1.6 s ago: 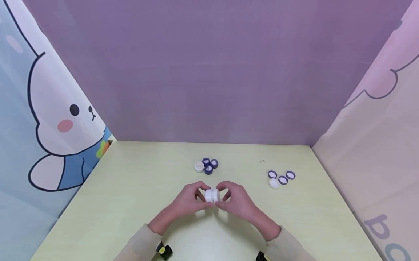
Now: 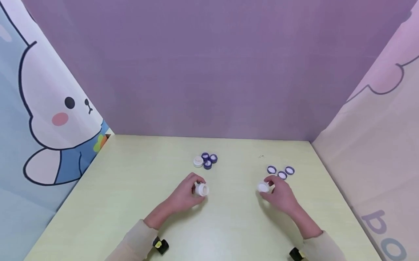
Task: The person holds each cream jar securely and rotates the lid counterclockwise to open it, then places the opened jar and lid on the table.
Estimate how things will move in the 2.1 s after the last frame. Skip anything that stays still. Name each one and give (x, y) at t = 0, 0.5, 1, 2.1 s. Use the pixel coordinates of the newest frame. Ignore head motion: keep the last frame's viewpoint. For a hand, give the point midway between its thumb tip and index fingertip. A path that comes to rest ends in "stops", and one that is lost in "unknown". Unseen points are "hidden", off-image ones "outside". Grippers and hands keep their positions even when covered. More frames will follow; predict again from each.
white round jar lid: (263, 187) (280, 184) (286, 182) (288, 184)
right hand: (262, 188) (279, 185) (285, 183) (287, 185)

